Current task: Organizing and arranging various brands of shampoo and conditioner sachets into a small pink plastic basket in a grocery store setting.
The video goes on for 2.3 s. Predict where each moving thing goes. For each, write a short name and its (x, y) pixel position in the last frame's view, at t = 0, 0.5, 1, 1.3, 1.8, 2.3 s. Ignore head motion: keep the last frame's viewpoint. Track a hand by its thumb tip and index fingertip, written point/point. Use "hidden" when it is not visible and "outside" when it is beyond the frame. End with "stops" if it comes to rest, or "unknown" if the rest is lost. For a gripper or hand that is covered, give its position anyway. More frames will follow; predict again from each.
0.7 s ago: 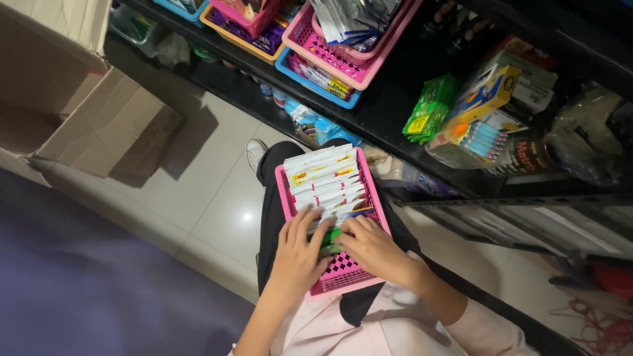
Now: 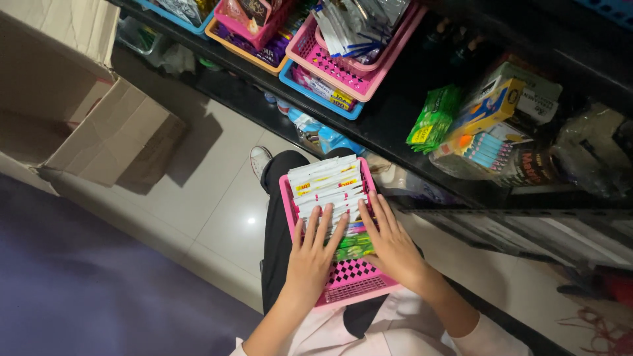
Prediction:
bunch of green sachets: (353, 246) (356, 239) (365, 242) (368, 237) stops
stack of green sachets: (433, 120) (433, 120) (433, 120) (433, 120) (432, 105) (435, 101)
left hand: (327, 248)/(344, 215) (331, 247)/(354, 218) (357, 262)/(362, 217) (364, 247)/(365, 210) (360, 237)/(360, 202) (360, 237)/(360, 203)
right hand: (364, 258)/(362, 201) (364, 253)/(370, 201) (386, 188)/(410, 155) (388, 136)/(421, 109) (391, 143)/(426, 114) (394, 140)/(419, 114)

